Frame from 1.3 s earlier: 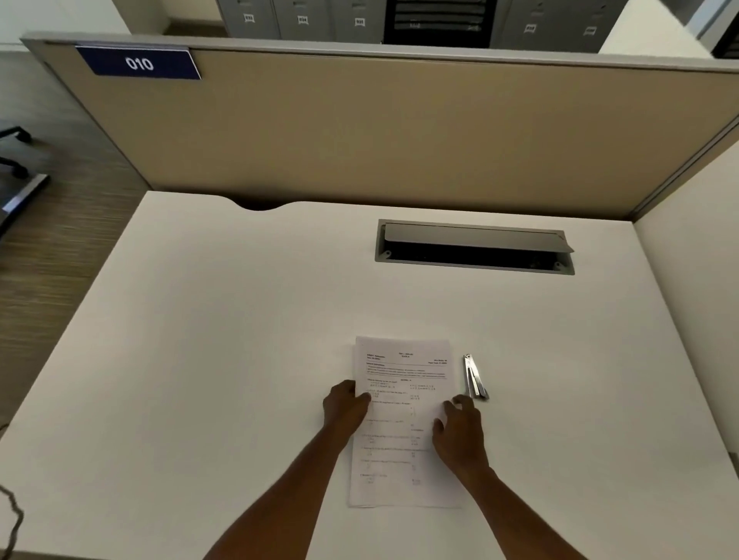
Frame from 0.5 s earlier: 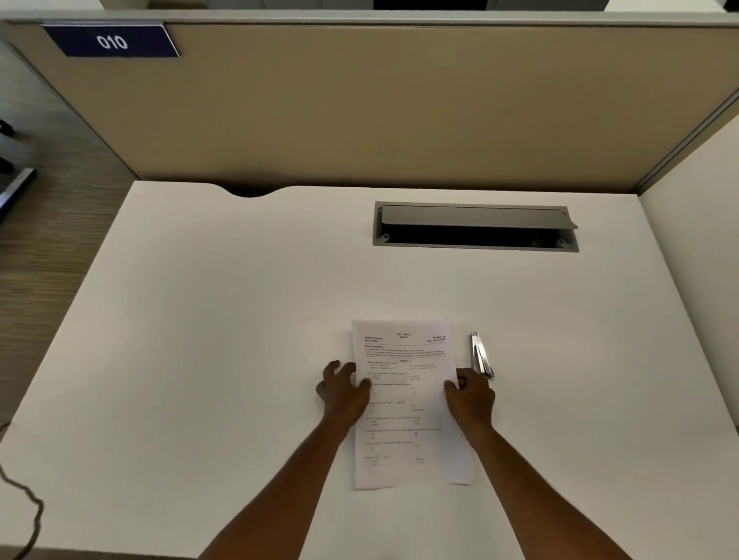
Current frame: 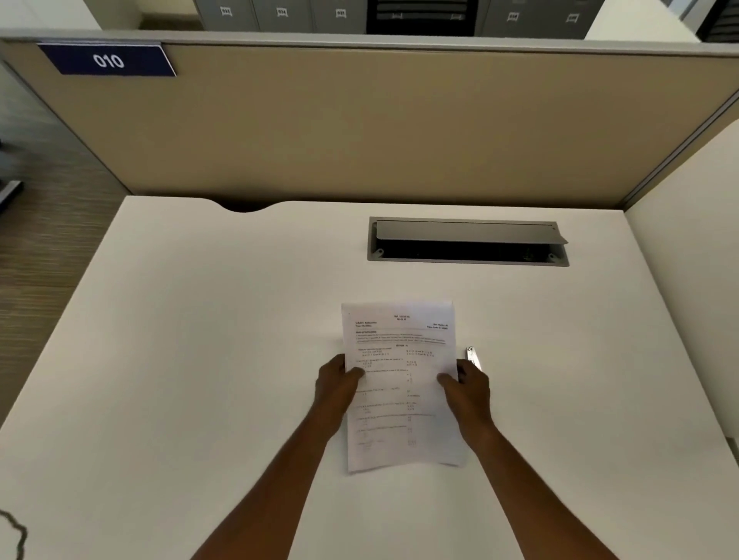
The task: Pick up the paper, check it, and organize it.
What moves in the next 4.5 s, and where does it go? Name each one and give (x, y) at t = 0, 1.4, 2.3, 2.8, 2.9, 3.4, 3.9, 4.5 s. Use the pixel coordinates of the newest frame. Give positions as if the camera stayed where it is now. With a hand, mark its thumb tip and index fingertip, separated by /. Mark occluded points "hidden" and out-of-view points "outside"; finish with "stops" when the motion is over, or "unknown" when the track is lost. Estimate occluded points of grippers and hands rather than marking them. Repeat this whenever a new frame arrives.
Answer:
stack of printed white paper: (402, 386) (407, 324) (398, 311) (399, 300) (397, 304) (406, 302) stops
left hand: (360, 372)/(363, 358) (360, 330)/(365, 324) (338, 238)/(353, 244) (350, 255)/(360, 279) (357, 263)/(366, 283) (369, 258)/(374, 271) (354, 299)/(366, 289) (366, 312)/(367, 306)
right hand: (441, 379)/(441, 367) (444, 331)/(443, 328) (444, 303)/(445, 289) (439, 312)/(439, 309) (438, 319)/(439, 315) (435, 310)/(437, 296) (440, 306)/(440, 293) (440, 306)/(442, 291)

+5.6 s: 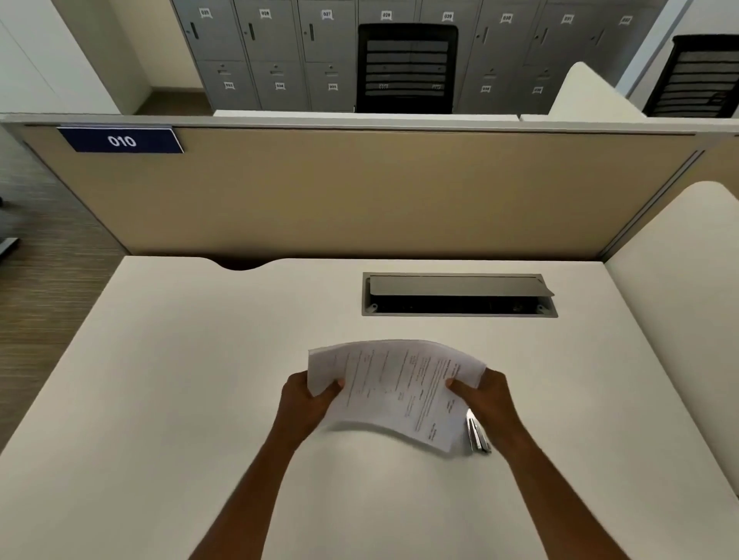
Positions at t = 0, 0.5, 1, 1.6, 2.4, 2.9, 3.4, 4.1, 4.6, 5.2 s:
stack of printed white paper: (395, 388) (381, 367) (385, 363) (385, 362) (405, 363) (394, 360) (395, 364) (388, 365) (393, 362) (393, 361)
left hand: (343, 380)/(337, 377) (336, 369)/(339, 370) (349, 366)/(342, 357) (338, 383)/(338, 374) (383, 344)/(384, 304) (346, 333)/(352, 332) (363, 363)/(367, 348) (346, 320)/(355, 339) (355, 330)/(365, 348) (354, 328)/(359, 333)
right hand: (449, 383)/(447, 371) (426, 395)/(427, 386) (424, 385)/(429, 379) (428, 385)/(434, 381) (418, 344)/(413, 336) (444, 346)/(441, 324) (416, 375)/(423, 356) stops

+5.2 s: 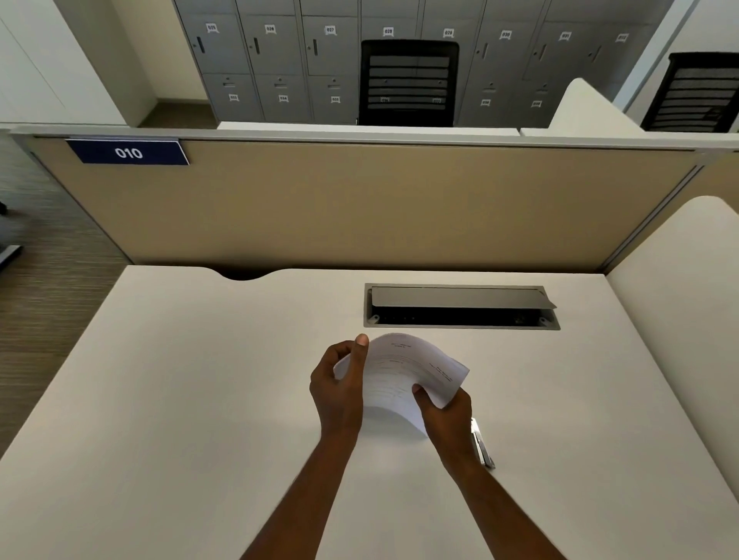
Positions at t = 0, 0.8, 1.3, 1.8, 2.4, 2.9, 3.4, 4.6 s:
stack of printed white paper: (396, 374) (392, 372) (397, 382) (397, 386) (395, 376) (396, 394) (397, 399) (401, 370)
left hand: (357, 341)/(363, 345) (351, 375)/(355, 373) (345, 399)/(355, 385) (348, 411)/(355, 405) (351, 382)/(360, 363) (324, 300)/(337, 289) (323, 301)/(340, 294) (348, 345)/(360, 335)
right hand: (414, 386)/(426, 371) (419, 378)/(426, 369) (430, 391)/(435, 395) (426, 398)/(424, 394) (434, 380)/(433, 363) (438, 388)/(433, 368) (445, 375)/(432, 368) (453, 365)/(439, 366)

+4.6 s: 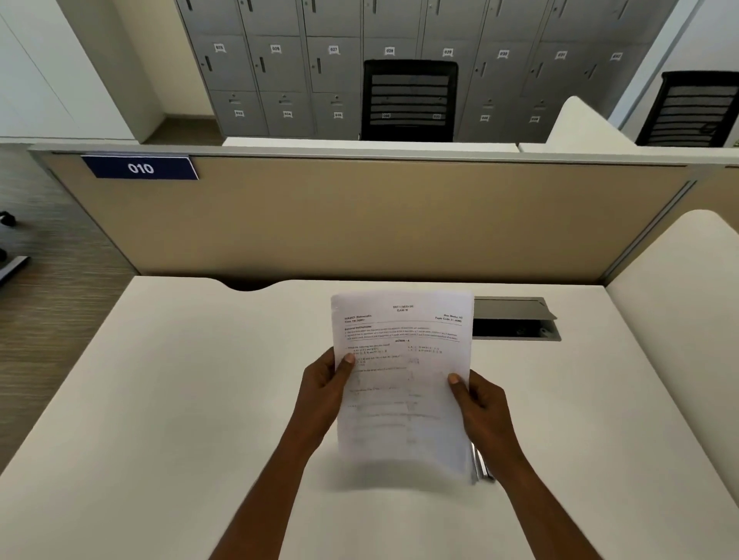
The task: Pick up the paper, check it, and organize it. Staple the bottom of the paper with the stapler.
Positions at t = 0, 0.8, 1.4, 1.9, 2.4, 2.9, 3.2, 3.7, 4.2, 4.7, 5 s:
stack of printed white paper: (403, 381) (397, 396) (395, 409) (371, 415) (378, 428) (384, 426) (395, 423) (395, 440) (382, 427) (392, 397) (385, 399)
small silver stapler: (479, 463) hidden hidden (479, 456) (480, 451) (514, 346) (536, 321) (478, 344) (472, 379) (509, 405) (481, 423)
left hand: (351, 356)/(362, 346) (350, 407)/(359, 390) (354, 374)/(360, 367) (345, 373)/(351, 366) (351, 381)/(355, 377) (352, 375)/(363, 369) (363, 370)/(374, 367) (375, 379)/(381, 376) (376, 389)/(375, 388) (311, 395)/(315, 389) (315, 410)/(320, 401)
right hand: (454, 376)/(440, 377) (436, 410)/(433, 397) (439, 427)/(436, 407) (476, 443)/(490, 444) (474, 463)/(481, 470) (503, 352)/(521, 341) (532, 316)/(539, 318) (431, 348)/(435, 331) (437, 372)/(437, 375) (476, 385)/(476, 389) (456, 413)/(454, 409)

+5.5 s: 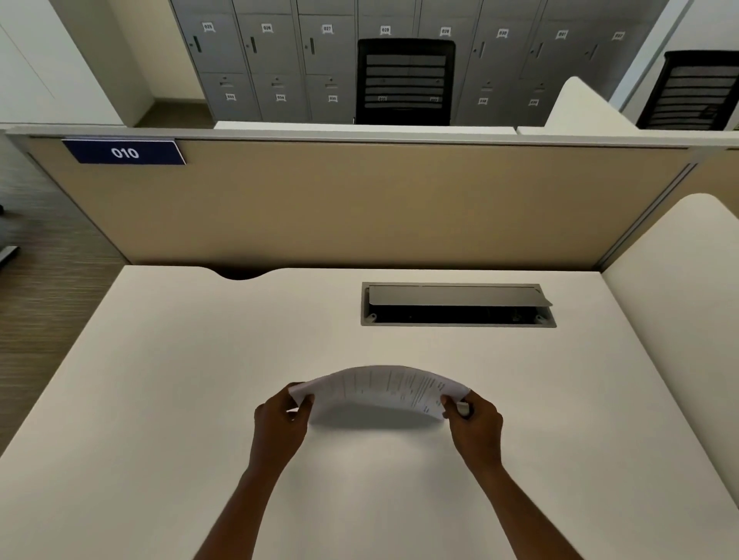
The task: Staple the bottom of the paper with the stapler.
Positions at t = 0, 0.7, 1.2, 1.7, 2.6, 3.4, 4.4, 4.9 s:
stack of printed white paper: (380, 387) (385, 290) (381, 307) (349, 300) (382, 385) (382, 421) (382, 374) (379, 376)
small silver stapler: (464, 410) (487, 384) (467, 411) (475, 405) (467, 385) (442, 420) (446, 391) (442, 389)
left hand: (310, 398)/(315, 390) (338, 341)/(319, 324) (387, 356)/(374, 335) (351, 339)/(344, 318) (360, 404)/(352, 371) (339, 425)/(339, 410) (350, 390)/(349, 380) (341, 387)/(344, 377)
right hand: (447, 398)/(443, 393) (457, 350)/(458, 353) (440, 376)/(441, 371) (461, 385)/(462, 371) (442, 366)/(440, 368) (427, 430)/(428, 428) (424, 389)/(428, 390) (422, 389)/(423, 382)

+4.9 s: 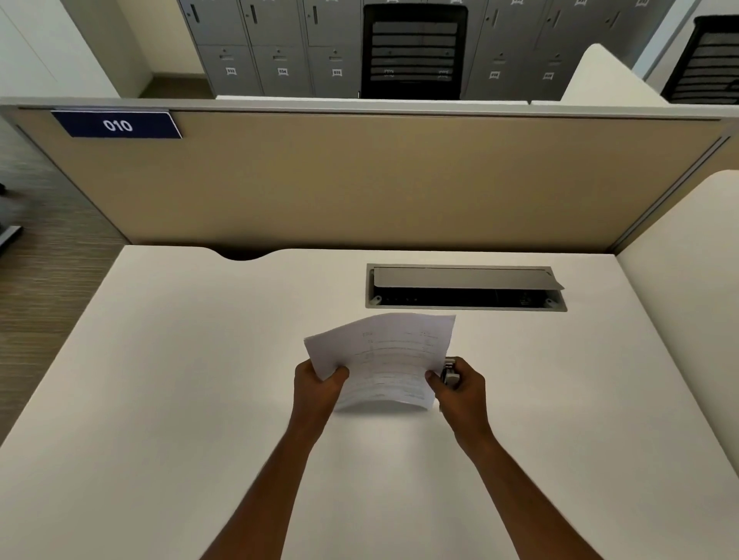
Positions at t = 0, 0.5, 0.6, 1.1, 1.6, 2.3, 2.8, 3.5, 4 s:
stack of printed white paper: (385, 361) (384, 361) (386, 356) (388, 358) (379, 336) (377, 333) (351, 320) (336, 307) (351, 305)
small silver stapler: (449, 375) (449, 379) (451, 376) (450, 378) (464, 362) (469, 357) (473, 401) (464, 412) (458, 429)
left hand: (345, 372)/(348, 362) (347, 377)/(350, 370) (346, 374)/(349, 370) (348, 381)/(344, 381) (340, 358)/(340, 342) (344, 360)/(341, 338) (319, 350)/(318, 327) (307, 341)/(304, 315) (319, 340)/(317, 316)
right hand: (429, 374)/(430, 367) (428, 375)/(430, 371) (429, 372)/(431, 368) (428, 375)/(432, 371) (434, 358)/(436, 352) (444, 339)/(436, 334) (456, 380)/(451, 367) (469, 367)/(435, 379) (439, 382)/(413, 385)

